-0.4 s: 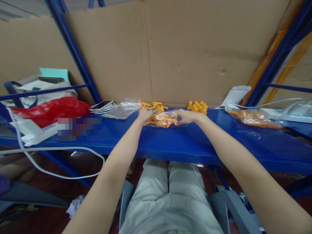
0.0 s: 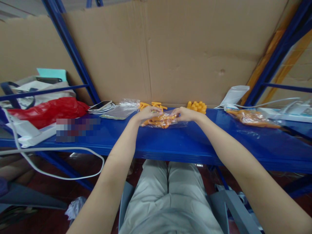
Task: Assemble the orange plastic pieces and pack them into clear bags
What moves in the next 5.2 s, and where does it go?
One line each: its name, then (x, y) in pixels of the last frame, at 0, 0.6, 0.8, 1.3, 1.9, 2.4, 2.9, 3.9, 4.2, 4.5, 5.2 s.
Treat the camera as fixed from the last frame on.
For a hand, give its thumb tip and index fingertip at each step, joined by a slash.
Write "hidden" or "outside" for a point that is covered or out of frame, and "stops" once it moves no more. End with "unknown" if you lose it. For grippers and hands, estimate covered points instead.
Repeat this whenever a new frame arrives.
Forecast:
clear bag of orange plastic pieces with colorful header: (161, 120) (160, 120) (159, 121) (160, 121) (160, 121) (161, 120) (161, 122) (166, 125) (169, 126) stops
right hand: (171, 122)/(170, 121) (165, 118)/(165, 118) (165, 122)/(166, 123) (166, 123)/(165, 124) (169, 117)/(165, 118) (169, 118)/(171, 120) (180, 111)/(178, 113) (172, 110)/(175, 112) (173, 109)/(175, 112) (176, 111)/(177, 113) (179, 115)/(176, 115)

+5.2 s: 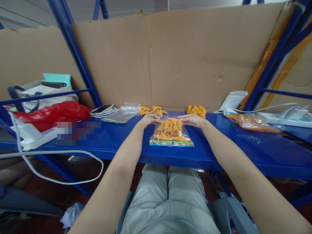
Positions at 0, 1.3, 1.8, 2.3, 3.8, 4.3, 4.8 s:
clear bag of orange plastic pieces with colorful header: (171, 131) (171, 130) (173, 130) (173, 130) (177, 133) stops
left hand: (162, 121)/(159, 118) (160, 120)/(159, 120) (161, 121)/(161, 120) (165, 118)/(161, 121) (173, 121)/(174, 123) (173, 120)/(173, 115) (177, 121)/(176, 116)
right hand: (180, 119)/(176, 119) (183, 121)/(183, 117) (184, 122)/(184, 118) (183, 122)/(184, 119) (174, 119)/(168, 118) (173, 120)/(166, 118) (171, 121)/(168, 116)

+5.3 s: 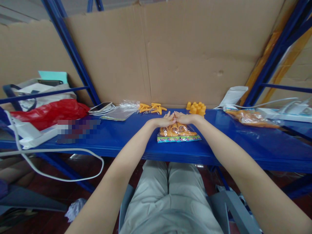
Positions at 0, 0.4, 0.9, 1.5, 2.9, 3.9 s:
clear bag of orange plastic pieces with colorful header: (177, 130) (175, 127) (175, 126) stops
left hand: (177, 122)/(175, 113) (174, 118)/(172, 111) (174, 117)/(172, 111) (173, 119)/(173, 111) (165, 116)/(170, 115) (169, 116)/(173, 111)
right hand: (171, 119)/(170, 113) (172, 113)/(171, 109) (172, 115)/(171, 117) (172, 117)/(167, 116) (170, 117)/(168, 118) (171, 110)/(170, 112)

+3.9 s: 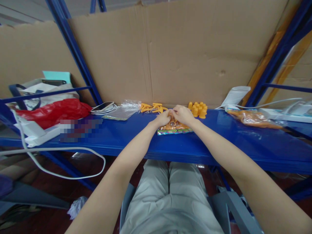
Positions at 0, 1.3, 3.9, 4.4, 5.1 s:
left hand: (170, 116)/(174, 111) (168, 113)/(168, 113) (161, 120)/(163, 122) (160, 116)/(163, 118) (171, 118)/(173, 116)
right hand: (172, 110)/(171, 112) (172, 113)/(168, 114) (178, 118)/(176, 121) unknown

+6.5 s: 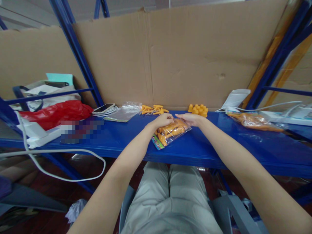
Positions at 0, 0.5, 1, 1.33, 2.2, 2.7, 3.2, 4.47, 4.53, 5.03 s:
clear bag of orange plastic pieces with colorful header: (172, 131) (170, 131) (169, 130) (171, 121) (291, 106) (256, 118) (258, 117) hidden hidden hidden
left hand: (172, 121)/(173, 123) (173, 119)/(170, 122) (171, 116)/(167, 109) (169, 109)/(161, 106) (161, 108)/(160, 104) (161, 110)/(161, 105) (163, 111)/(163, 106) (165, 114)/(166, 108) stops
right hand: (173, 113)/(174, 122) (170, 114)/(168, 123) (170, 115)/(164, 119) (176, 107)/(169, 113) outside/(290, 94) (272, 105)/(258, 110) (250, 115)/(249, 115) unknown

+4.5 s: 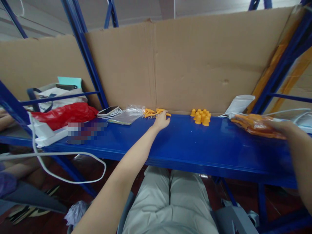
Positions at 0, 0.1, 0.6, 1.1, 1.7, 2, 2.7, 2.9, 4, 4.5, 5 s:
left hand: (168, 118)/(169, 112) (168, 118)/(169, 112) (168, 119)/(170, 113) (169, 123)/(172, 122) (163, 122)/(164, 119) (162, 121)/(161, 117) (156, 118)/(157, 114) (157, 119)/(156, 114) (163, 118)/(168, 114) (162, 122)/(168, 119) (165, 123)/(171, 119)

